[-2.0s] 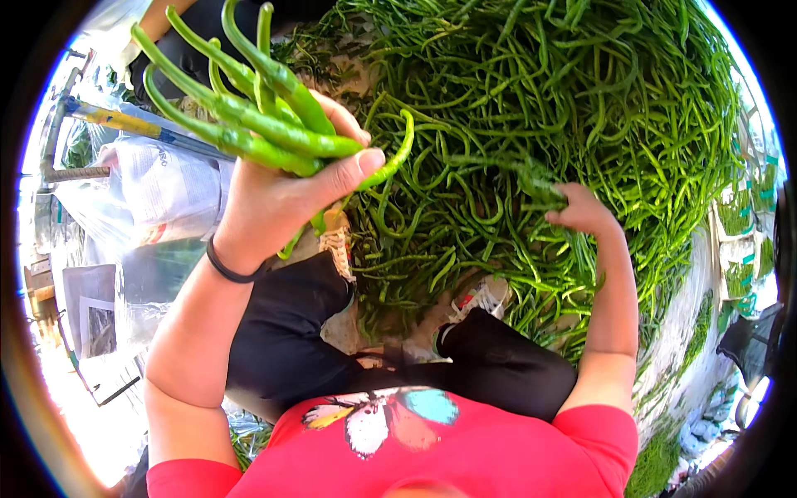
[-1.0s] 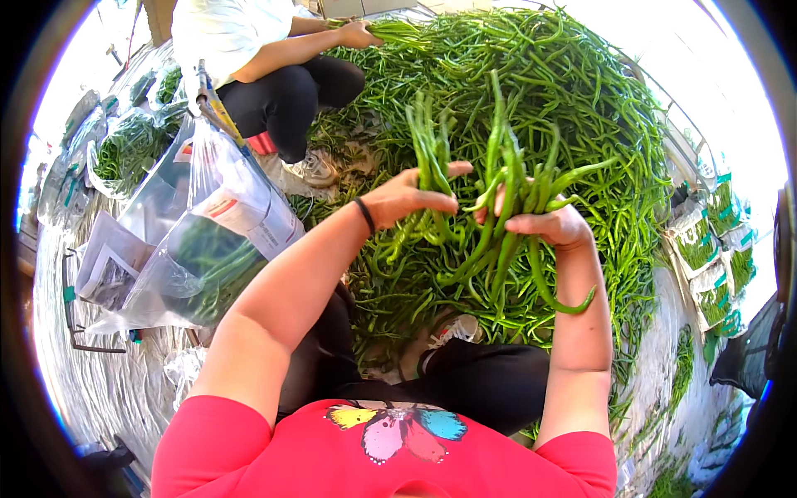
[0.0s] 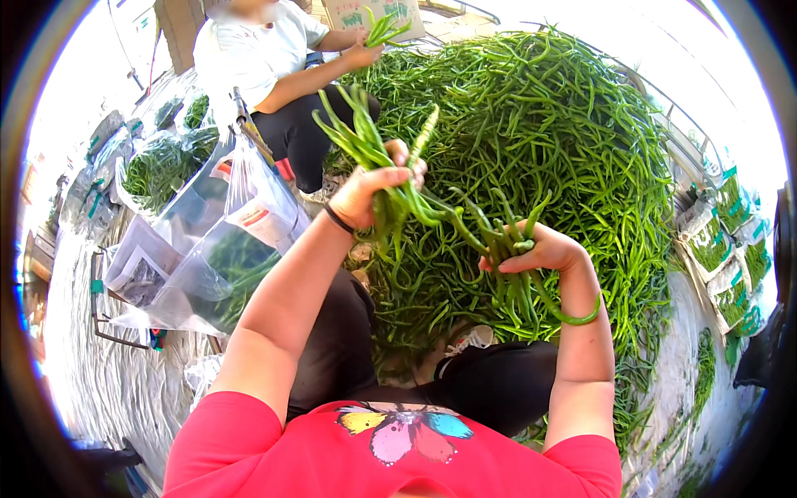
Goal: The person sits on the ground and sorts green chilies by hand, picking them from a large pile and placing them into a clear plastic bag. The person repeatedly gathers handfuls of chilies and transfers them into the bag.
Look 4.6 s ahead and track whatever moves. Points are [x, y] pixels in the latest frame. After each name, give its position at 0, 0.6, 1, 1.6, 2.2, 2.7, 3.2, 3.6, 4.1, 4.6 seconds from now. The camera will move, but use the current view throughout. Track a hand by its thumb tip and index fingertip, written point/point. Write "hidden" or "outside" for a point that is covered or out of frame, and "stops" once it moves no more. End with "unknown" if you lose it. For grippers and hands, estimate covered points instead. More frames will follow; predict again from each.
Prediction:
large bunch of green chilies: [380, 168] [481, 261] [485, 259] [452, 188] [487, 232] [495, 232] [495, 233] [493, 236] [416, 210] [211, 327]
handful of long green chilies: [508, 247] [507, 198] [509, 203] [497, 212] hidden hidden hidden hidden hidden hidden
left hand: [405, 175]/[396, 164] [444, 283]/[457, 268] [442, 281]/[452, 267] [452, 202]/[457, 192] [466, 220]/[481, 217] [473, 229]/[487, 221] [490, 246]/[497, 217] [492, 241]/[494, 216] [425, 201]/[445, 197] [360, 230]/[358, 210]
right hand: [502, 270]/[488, 256] [503, 192]/[492, 184] [502, 198]/[484, 191] [485, 209]/[478, 194] [489, 174]/[477, 187] [493, 172]/[495, 158] [488, 167]/[486, 155] [480, 168]/[483, 153] [471, 232]/[475, 225] [394, 233]/[384, 225]

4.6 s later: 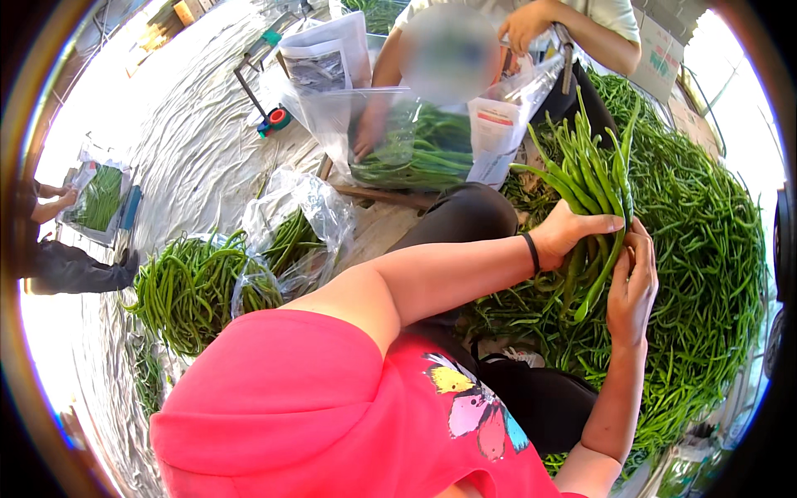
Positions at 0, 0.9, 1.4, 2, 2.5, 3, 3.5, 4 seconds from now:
large bunch of green chilies: [593, 193] [461, 47] [438, 98] [442, 127] [422, 133] stops
left hand: [619, 223]/[622, 207] [454, 68]/[465, 62] [420, 101]/[434, 101] [455, 150]/[457, 146] [479, 172]/[483, 157] [487, 175]/[493, 158] [446, 163]/[448, 160] [441, 162]/[443, 163]
right hand: [627, 247]/[625, 235] [499, 115]/[515, 104] [510, 110]/[511, 89] [511, 124]/[503, 102] [510, 125]/[497, 99] [506, 117]/[494, 94] [611, 189]/[608, 175] [609, 280]/[611, 275]

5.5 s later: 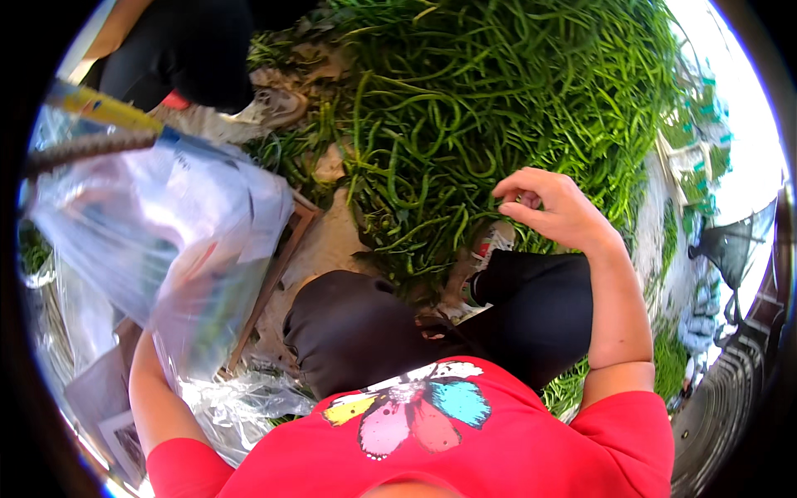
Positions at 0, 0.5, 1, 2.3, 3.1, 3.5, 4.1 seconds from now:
left hand: [179, 253]/[180, 245] [109, 232]/[109, 218] unknown
right hand: [509, 209]/[503, 195] [664, 176]/[661, 157] [672, 216]/[667, 199] [533, 185]/[532, 185] [552, 187]/[553, 180] [474, 172]/[485, 173] [585, 192]/[578, 189]

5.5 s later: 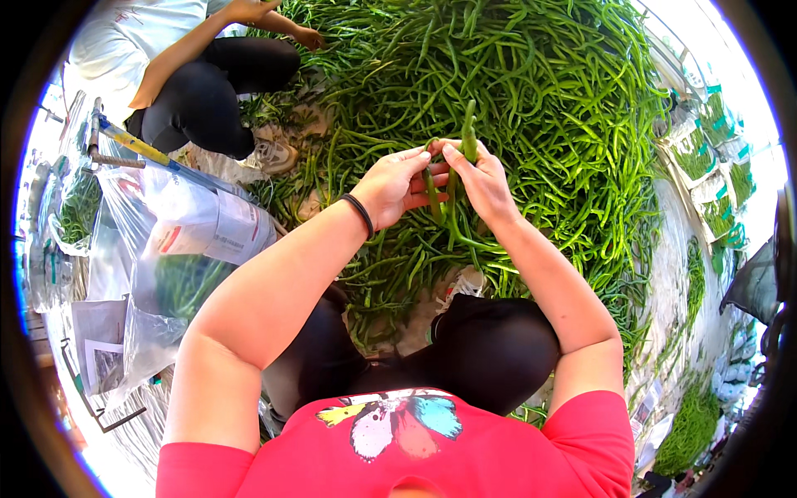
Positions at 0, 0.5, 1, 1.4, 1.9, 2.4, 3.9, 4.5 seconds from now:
curled green chili: [432, 193] [411, 181] [412, 184] [381, 145] [177, 445] [237, 496] hidden hidden
small bunch of green chilies: [463, 168] [438, 184] [437, 178] [461, 151] [386, 148] [388, 142] [446, 236] [404, 152]
left hand: [428, 151]/[444, 150] [412, 136]/[428, 131] [413, 133]/[436, 135] [347, 110]/[371, 106] [175, 462]/[166, 451] outside [445, 213]/[464, 202] [408, 109]/[413, 124]
right hand: [447, 148]/[437, 146] [437, 177]/[417, 171] [428, 178]/[412, 187] [455, 138]/[437, 147] [378, 167]/[375, 167] [375, 150]/[375, 150] [443, 232]/[419, 252] [515, 172]/[521, 165]

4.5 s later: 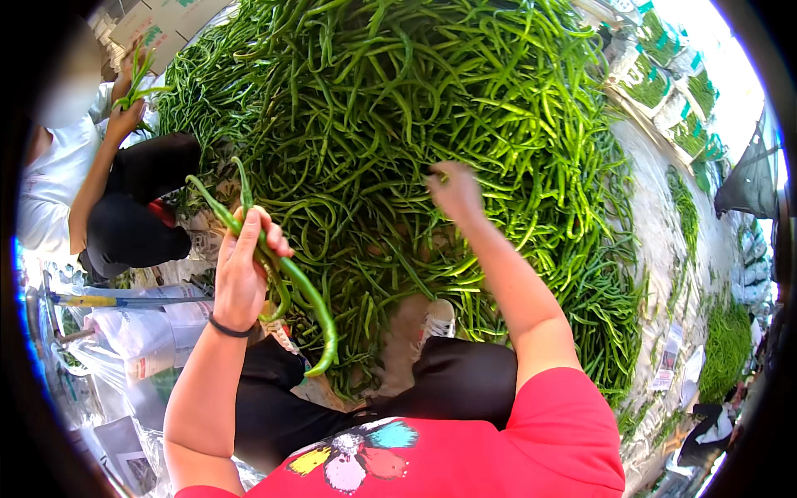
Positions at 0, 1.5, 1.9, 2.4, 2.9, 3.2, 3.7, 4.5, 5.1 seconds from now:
small bunch of green chilies: [268, 255] [349, 286] [353, 281] [307, 256] [319, 282] [323, 273] [302, 270] [292, 236] [318, 260]
thick green chili: hidden hidden hidden hidden [396, 236] [331, 241] [316, 242] hidden hidden
left hand: [251, 211]/[266, 220] [362, 295]/[374, 268] [367, 301]/[379, 277] [319, 246]/[339, 236] [327, 248]/[348, 239] [315, 243]/[339, 223] [311, 250]/[327, 233] [309, 229]/[312, 223] [331, 233]/[327, 227]
right hand: [428, 181]/[434, 169] [473, 291]/[471, 280] [468, 230]/[462, 222] [469, 198]/[474, 185] [398, 278]/[395, 278] [341, 297]/[341, 283] [327, 318]/[322, 308] [496, 114]/[494, 115] [400, 328]/[398, 318]

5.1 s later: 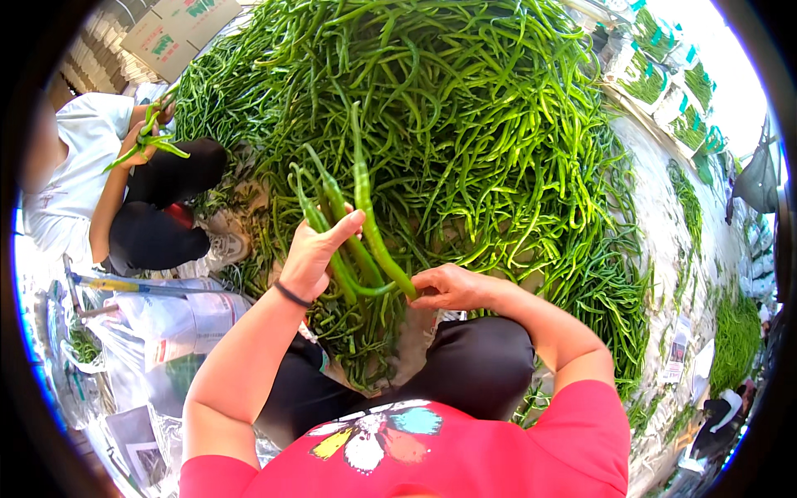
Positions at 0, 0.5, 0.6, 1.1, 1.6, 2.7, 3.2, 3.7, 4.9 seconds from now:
small bunch of green chilies: [342, 239] [317, 231] [317, 231] [315, 218] [315, 222] [300, 218] [308, 222] [317, 225] [308, 243]
slender green chili: hidden hidden hidden [452, 166] [437, 202] hidden hidden hidden hidden
long curved green chili: hidden hidden hidden hidden hidden [493, 134] [488, 171] [360, 180] [353, 237]
left hand: [355, 214]/[351, 210] [342, 227]/[337, 223] [343, 234]/[336, 228] [343, 225]/[335, 219] [339, 216]/[339, 213] [314, 211]/[312, 204] [327, 220]/[326, 208] [333, 212]/[335, 203] [316, 224]/[329, 203]
right hand: [416, 307]/[413, 300] [453, 182]/[461, 181] [438, 178]/[447, 181] [457, 128]/[453, 131] [430, 222]/[420, 231] [482, 124]/[484, 129] [487, 174]/[481, 178] [388, 270]/[385, 261] [368, 197]/[324, 185]

